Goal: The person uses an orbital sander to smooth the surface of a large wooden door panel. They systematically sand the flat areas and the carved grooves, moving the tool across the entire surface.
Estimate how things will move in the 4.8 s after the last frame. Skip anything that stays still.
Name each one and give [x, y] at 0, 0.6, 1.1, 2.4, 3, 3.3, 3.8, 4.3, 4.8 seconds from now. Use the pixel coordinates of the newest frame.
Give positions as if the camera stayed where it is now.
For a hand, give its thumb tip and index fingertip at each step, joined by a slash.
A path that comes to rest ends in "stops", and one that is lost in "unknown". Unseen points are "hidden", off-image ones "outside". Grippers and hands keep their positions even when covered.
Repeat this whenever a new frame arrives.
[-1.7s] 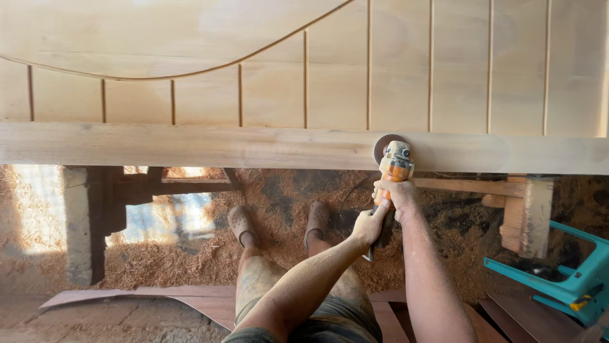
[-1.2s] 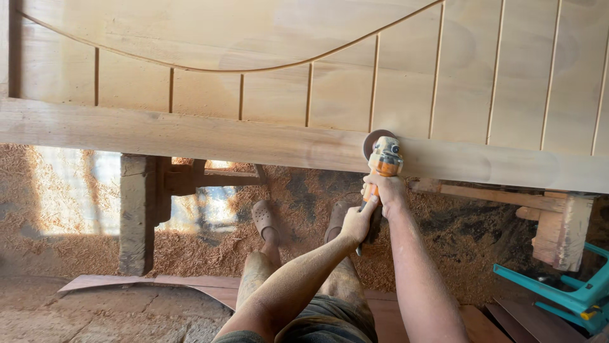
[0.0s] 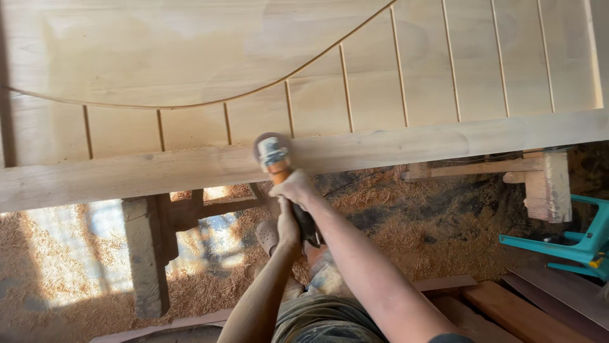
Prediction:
orange disc sander: [282, 177] [407, 162] [370, 167] [404, 164] [364, 161] [326, 166] [259, 171] [177, 184] [277, 176]
left hand: [280, 199]/[304, 206] [399, 172]/[404, 197] [361, 178]/[371, 204] [394, 178]/[411, 197] [353, 177]/[368, 199] [318, 180]/[334, 202] [249, 185]/[275, 200] [171, 203]/[207, 202] [269, 192]/[297, 202]
right hand: [271, 196]/[276, 186] [393, 170]/[394, 168] [355, 176]/[359, 171] [390, 175]/[392, 170] [349, 172]/[352, 170] [310, 174]/[315, 173] [241, 181]/[247, 179] [169, 199]/[181, 191] [264, 190]/[268, 181]

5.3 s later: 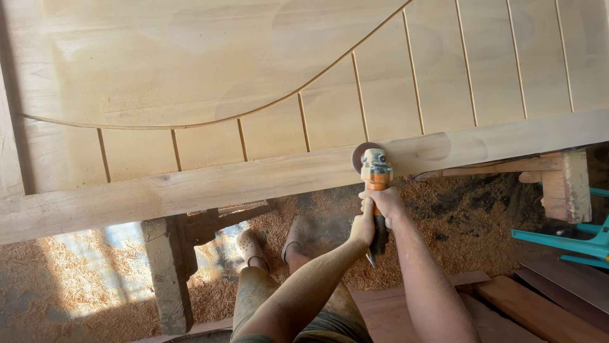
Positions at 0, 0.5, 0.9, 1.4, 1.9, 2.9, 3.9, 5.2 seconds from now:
orange disc sander: [377, 187] [343, 201] [296, 209] [220, 218] [172, 238] [332, 206] [176, 230] [288, 196]
left hand: [366, 200]/[382, 224] [334, 214]/[351, 234] [286, 223]/[306, 240] [206, 232]/[240, 241] [166, 263]/[203, 263] [321, 217]/[339, 238] [161, 248]/[198, 253] [278, 208]/[290, 230]
right hand: [362, 195]/[364, 194] [328, 212]/[332, 207] [278, 219]/[283, 216] [199, 230]/[207, 223] [162, 256]/[176, 242] [317, 215]/[321, 211] [155, 245]/[165, 235] [268, 205]/[274, 202]

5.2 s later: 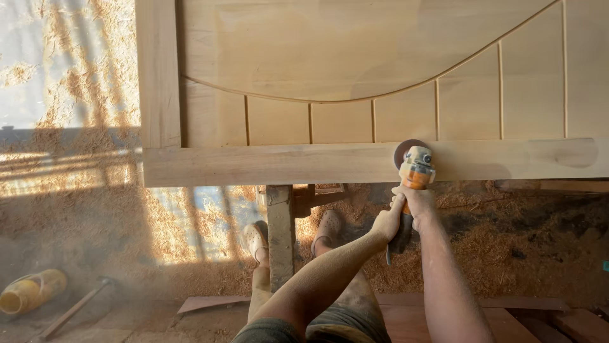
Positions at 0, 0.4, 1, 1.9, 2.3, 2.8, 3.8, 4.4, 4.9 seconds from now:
orange disc sander: [412, 186] [331, 182] [208, 182] [317, 189] [366, 189] [305, 180] [183, 198] [336, 197] [260, 199]
left hand: [400, 196]/[399, 220] [318, 195]/[336, 215] [200, 201]/[234, 208] [304, 201]/[329, 220] [353, 199]/[365, 226] [292, 191]/[307, 211] [189, 208]/[220, 211] [322, 207]/[336, 234] [247, 213]/[268, 230]
right hand: [395, 192]/[399, 189] [311, 191]/[316, 189] [194, 197]/[204, 191] [301, 197]/[307, 193] [348, 192]/[353, 190] [283, 187]/[289, 186] [172, 211]/[193, 200] [316, 199]/[321, 198] [242, 208]/[251, 203]

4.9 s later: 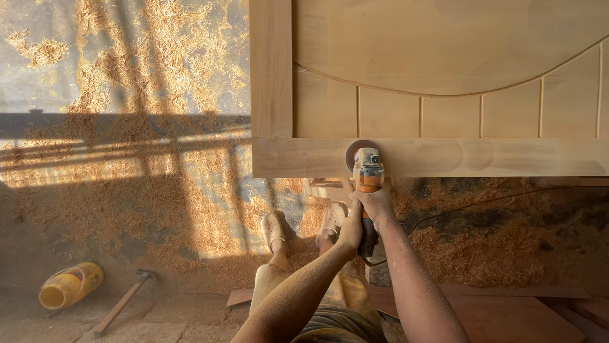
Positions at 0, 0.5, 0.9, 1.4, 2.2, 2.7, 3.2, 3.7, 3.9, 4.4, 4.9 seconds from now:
orange disc sander: [368, 188] [303, 190] [376, 203] [325, 194] [349, 205] [284, 197] [295, 175] [315, 179] [282, 185] [315, 191] [296, 196]
left hand: [355, 201]/[373, 219] [291, 207]/[314, 223] [361, 213]/[374, 240] [310, 207]/[328, 223] [333, 217]/[349, 237] [279, 214]/[304, 213] [282, 191]/[305, 206] [301, 194]/[320, 201] [284, 209]/[308, 207] [301, 203]/[320, 222] [283, 214]/[306, 221]
right hand: [352, 196]/[357, 191] [289, 202]/[294, 198] [356, 208]/[360, 201] [309, 202]/[315, 201] [331, 210]/[333, 207] [276, 213]/[283, 206] [280, 186]/[284, 186] [298, 188]/[303, 182] [279, 199]/[288, 192] [300, 200]/[304, 199] [275, 209]/[281, 206]

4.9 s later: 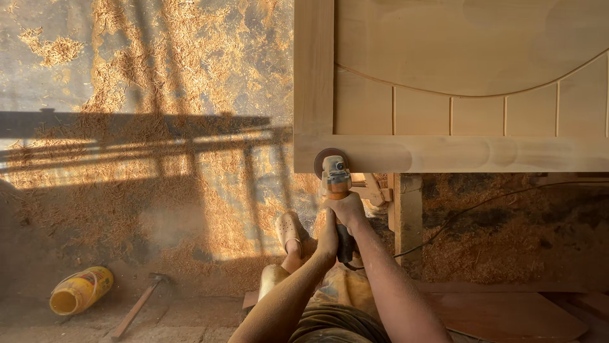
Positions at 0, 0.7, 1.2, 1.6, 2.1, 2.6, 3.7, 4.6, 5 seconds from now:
orange disc sander: [338, 194] [380, 221] [458, 239] [543, 268] outside outside outside outside outside
left hand: [324, 212]/[344, 220] [361, 233]/[378, 261] [426, 244]/[431, 264] [527, 301]/[511, 287] outside/[596, 312] outside outside outside outside
right hand: [322, 206]/[325, 203] [365, 234]/[373, 227] [445, 249]/[449, 247] [535, 273]/[537, 268] outside outside outside outside outside

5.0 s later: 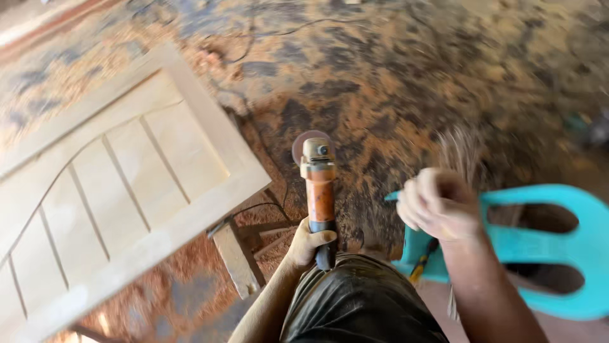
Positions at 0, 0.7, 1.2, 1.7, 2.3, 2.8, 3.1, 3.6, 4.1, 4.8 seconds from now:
orange disc sander: [320, 197] [289, 96] [267, 81] [245, 95] [239, 104] [237, 107] [233, 86] [226, 66] [250, 120] [240, 105]
black power cord: [257, 205] [257, 205] [257, 205] [257, 205] [258, 236] [334, 231] [313, 239] stops
left hand: [335, 237]/[333, 225] [314, 117]/[303, 120] [279, 158]/[289, 166] [237, 230]/[244, 227] [224, 262]/[225, 256] [315, 239]/[326, 244] [267, 149]/[269, 157] [272, 65]/[259, 70] [261, 117]/[259, 100] [252, 108]/[249, 99]
right hand: [438, 203]/[441, 209] [283, 99]/[281, 103] [260, 80]/[254, 87] [240, 95]/[236, 102] [232, 105]/[229, 112] [232, 107]/[231, 112] [227, 86]/[226, 94] [219, 64]/[218, 72] [260, 119]/[256, 122] [242, 102]/[240, 103]

